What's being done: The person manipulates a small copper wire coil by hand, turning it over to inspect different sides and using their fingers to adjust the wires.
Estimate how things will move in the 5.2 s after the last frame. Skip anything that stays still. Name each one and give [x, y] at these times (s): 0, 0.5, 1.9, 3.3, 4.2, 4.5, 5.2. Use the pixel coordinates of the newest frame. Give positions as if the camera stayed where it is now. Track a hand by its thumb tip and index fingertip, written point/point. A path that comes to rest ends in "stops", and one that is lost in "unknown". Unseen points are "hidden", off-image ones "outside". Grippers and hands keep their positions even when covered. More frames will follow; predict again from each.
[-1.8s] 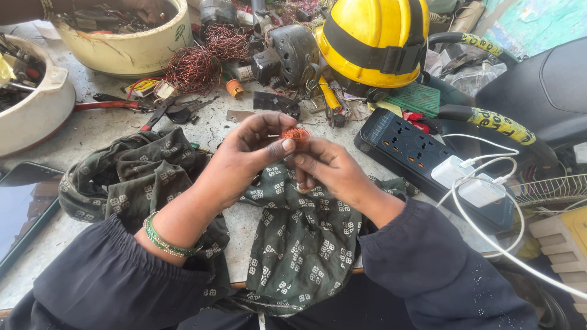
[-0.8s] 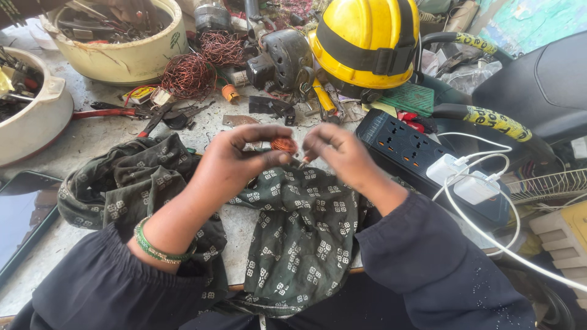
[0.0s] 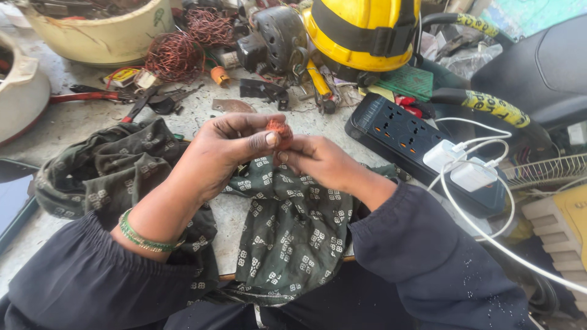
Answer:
small copper wire coil: [279, 133] [280, 150] [276, 127] [270, 123] [271, 130] [275, 132] [289, 144]
left hand: [270, 137]/[279, 121] [280, 160]/[282, 142] [276, 141]/[277, 115] [265, 127]/[267, 109] [270, 136]/[270, 118] [261, 129]/[268, 118] [282, 152]/[289, 134]
right hand: [283, 159]/[276, 161] [316, 113]/[312, 122] [297, 143]/[280, 135] [281, 159]/[274, 164] [282, 155]/[279, 158] [283, 155]/[282, 156] [296, 151]/[291, 137]

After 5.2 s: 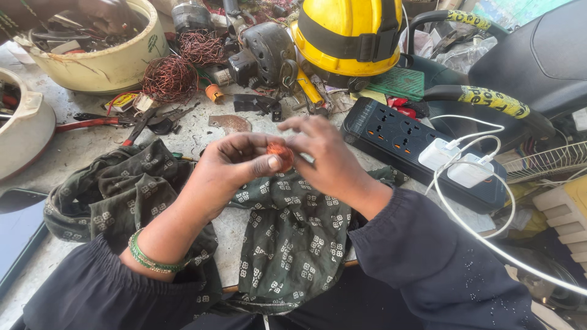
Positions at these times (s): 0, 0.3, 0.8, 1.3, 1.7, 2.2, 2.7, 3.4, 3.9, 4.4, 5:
small copper wire coil: [280, 154] [274, 156] [268, 146] [275, 146] [280, 151] [276, 148] [277, 142] [271, 141] [273, 148] [271, 146] [269, 151]
left hand: [272, 162]/[279, 144] [275, 168]/[274, 147] [262, 144]/[274, 126] [264, 148]/[271, 138] [270, 156]/[278, 133] [276, 161]/[279, 139] [270, 152]/[274, 131] [268, 150]/[271, 129] [271, 158]/[266, 140] [271, 155]/[263, 138] [277, 169]/[273, 137]
right hand: [288, 160]/[282, 147] [297, 145]/[298, 145] [282, 159]/[278, 154] [287, 149]/[285, 137] [295, 148]/[289, 139] [291, 146]/[283, 140] [295, 141]/[290, 132] [286, 154]/[278, 130] [283, 165]/[271, 131] [285, 161]/[273, 130] [286, 166]/[268, 124]

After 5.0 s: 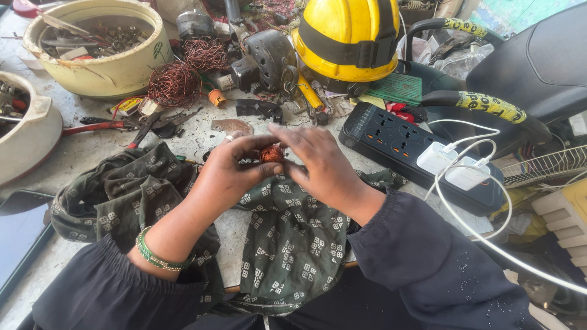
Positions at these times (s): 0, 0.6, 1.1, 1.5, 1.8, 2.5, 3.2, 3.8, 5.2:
small copper wire coil: [271, 155] [267, 144] [270, 142] [268, 147] [261, 130] [285, 157] [268, 154] [246, 133] [267, 149]
left hand: [279, 172]/[275, 141] [275, 160]/[274, 131] [261, 142]/[270, 124] [270, 157]/[267, 134] [260, 140]/[258, 117] [283, 167]/[289, 146] [274, 166]/[273, 146] [257, 144]/[257, 120] [276, 166]/[270, 127]
right hand: [287, 169]/[271, 128] [280, 160]/[269, 128] [280, 161]/[279, 129] [286, 154]/[277, 137] [286, 154]/[282, 139] [293, 151]/[290, 142] [284, 155]/[288, 140] [277, 170]/[279, 140] [284, 160]/[281, 158]

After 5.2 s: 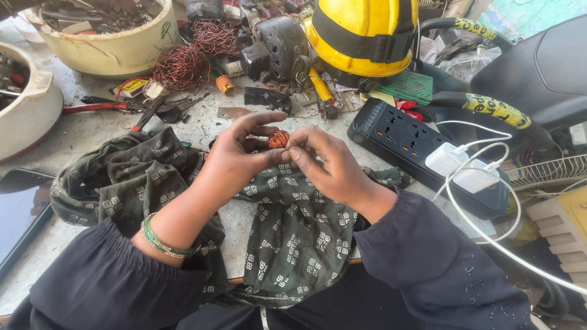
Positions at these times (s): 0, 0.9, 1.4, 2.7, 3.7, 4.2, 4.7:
small copper wire coil: [279, 140] [292, 126] [277, 125] [264, 128] [295, 163] [292, 137] [284, 136]
left hand: [287, 157]/[282, 117] [278, 130]/[293, 122] [286, 138]/[282, 101] [275, 140]/[274, 114] [300, 177]/[299, 155] [290, 145]/[283, 127] [292, 149]/[280, 131]
right hand: [296, 152]/[293, 150] [301, 144]/[308, 129] [290, 154]/[280, 145] [295, 160]/[293, 156] [313, 144]/[312, 137] [313, 141]/[298, 126] [310, 170]/[305, 160]

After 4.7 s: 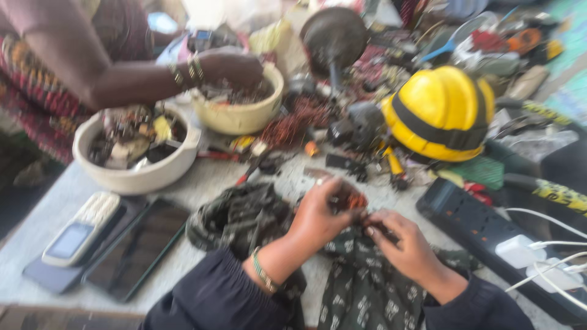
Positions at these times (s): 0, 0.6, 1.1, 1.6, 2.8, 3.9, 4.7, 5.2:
small copper wire coil: [355, 202] [369, 214] [351, 203] [366, 227] [350, 194] [355, 200] stops
left hand: [360, 213]/[352, 197] [366, 225]/[359, 202] [354, 216]/[354, 194] [362, 240]/[365, 220] [353, 206]/[351, 184] [359, 211]/[355, 193] stops
right hand: [372, 232]/[367, 222] [372, 220]/[371, 202] [366, 233]/[362, 228] [375, 221]/[380, 217] [353, 240]/[346, 236] [371, 226]/[371, 221] [372, 215]/[364, 192] [352, 223]/[347, 200]

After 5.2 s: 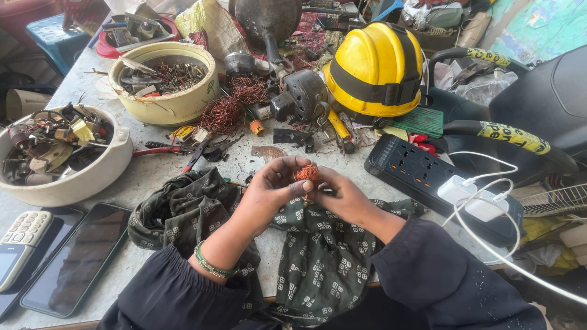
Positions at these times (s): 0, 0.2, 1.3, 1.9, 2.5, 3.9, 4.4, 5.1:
left hand: [305, 185]/[306, 163] [302, 179]/[303, 158] [304, 182]/[304, 163] [306, 182]/[304, 167] [304, 184]/[302, 156] [305, 188]/[308, 166] [305, 184]/[305, 157] [300, 180]/[298, 153]
right hand: [309, 196]/[301, 173] [308, 195]/[301, 179] [315, 196]/[311, 184] [311, 188]/[317, 166] [322, 180]/[315, 169] [316, 188]/[306, 173] [310, 189]/[306, 161] [310, 196]/[306, 163]

